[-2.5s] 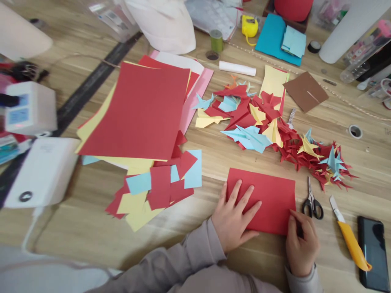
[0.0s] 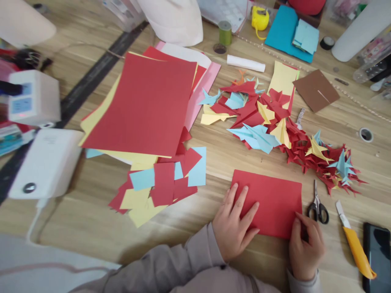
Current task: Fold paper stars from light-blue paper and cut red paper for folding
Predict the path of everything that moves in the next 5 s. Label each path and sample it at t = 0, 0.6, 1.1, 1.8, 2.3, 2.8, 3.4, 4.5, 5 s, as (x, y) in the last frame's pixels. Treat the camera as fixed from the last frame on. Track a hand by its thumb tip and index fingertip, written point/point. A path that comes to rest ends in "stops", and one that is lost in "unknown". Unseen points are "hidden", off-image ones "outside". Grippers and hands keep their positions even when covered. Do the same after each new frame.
left hand: (256, 227)/(259, 205) (261, 235)/(258, 203) (258, 230)/(257, 203) stops

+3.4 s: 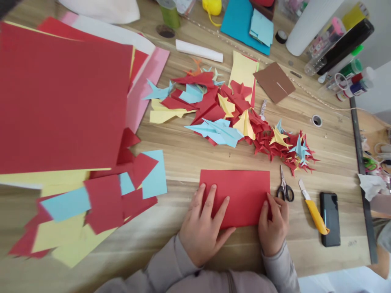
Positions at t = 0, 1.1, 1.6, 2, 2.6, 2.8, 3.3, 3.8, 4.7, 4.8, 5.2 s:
right hand: (267, 204)/(266, 194) (268, 205)/(268, 196) (270, 205)/(269, 198) (270, 205)/(268, 199) (271, 204)/(272, 196) (269, 201)/(271, 189) (266, 199)/(269, 186) (265, 198)/(268, 186) (268, 198)/(270, 187) (268, 198)/(270, 187) (269, 201)/(271, 190)

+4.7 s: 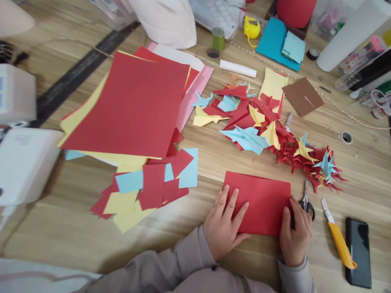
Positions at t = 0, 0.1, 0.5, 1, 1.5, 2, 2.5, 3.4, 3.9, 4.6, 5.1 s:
right hand: (286, 211)/(290, 199) (286, 211)/(290, 199) (288, 214)/(291, 203) (288, 217)/(291, 210) (287, 216)/(291, 210) (287, 215)/(292, 210) (287, 214)/(291, 209) (286, 214)/(290, 209) (286, 214)/(290, 208) (284, 218)/(290, 205) (275, 208)/(281, 191)

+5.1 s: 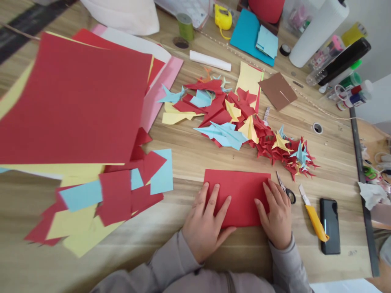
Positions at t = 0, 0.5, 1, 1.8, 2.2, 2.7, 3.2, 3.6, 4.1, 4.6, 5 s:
right hand: (258, 200)/(263, 184) (257, 198)/(262, 184) (255, 197)/(262, 184) (250, 201)/(262, 183) (250, 201)/(263, 183) (250, 201)/(263, 183) (253, 200)/(263, 183) (251, 204)/(260, 184) (238, 211)/(250, 184) (241, 209)/(250, 184) (237, 202)/(247, 178)

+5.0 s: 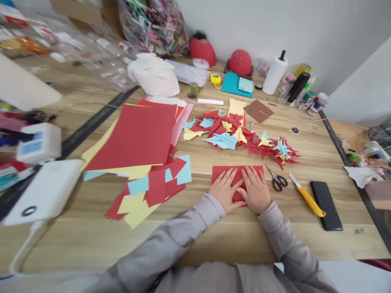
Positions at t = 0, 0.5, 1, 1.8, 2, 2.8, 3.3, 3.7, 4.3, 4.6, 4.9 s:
folded red paper sheet: (238, 186) (239, 187) (239, 185) (238, 179) (238, 179) (238, 178) stops
left hand: (245, 204)/(244, 178) (245, 205)/(245, 178) (241, 217)/(248, 206) (232, 215)/(240, 198) (224, 212)/(232, 197) (210, 184)/(211, 175) (210, 185)/(213, 175) (211, 187)/(213, 177) (213, 184)/(214, 175) (213, 184)/(215, 174) (216, 184)/(217, 174)
right hand: (237, 188)/(243, 171) (237, 190)/(243, 170) (241, 188)/(243, 170) (237, 180)/(243, 165) (237, 179)/(243, 165) (226, 191)/(234, 174) (214, 197)/(216, 179) (216, 196)/(217, 181) (224, 210)/(226, 193) (225, 216)/(230, 197) (225, 208)/(230, 192)

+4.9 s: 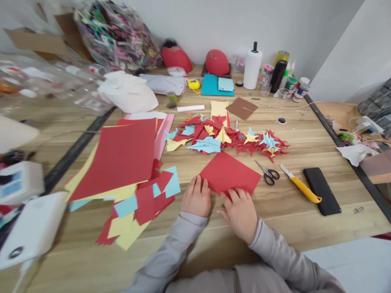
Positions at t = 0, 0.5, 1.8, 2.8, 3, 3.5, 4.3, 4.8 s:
folded red paper sheet: (230, 177) (233, 184) stops
left hand: (207, 189)/(207, 179) (213, 188)/(213, 180) (217, 186)/(213, 176) (223, 208)/(223, 196) (222, 201)/(222, 189) (221, 188)/(215, 176) (208, 174)/(212, 165) (206, 176)/(211, 165)
right hand: (217, 212)/(222, 195) (215, 211)/(217, 193) (229, 236)/(233, 226) (231, 219)/(228, 214) (231, 219)/(231, 219) (229, 218)/(222, 207) (224, 218)/(221, 203) (221, 214)/(220, 199)

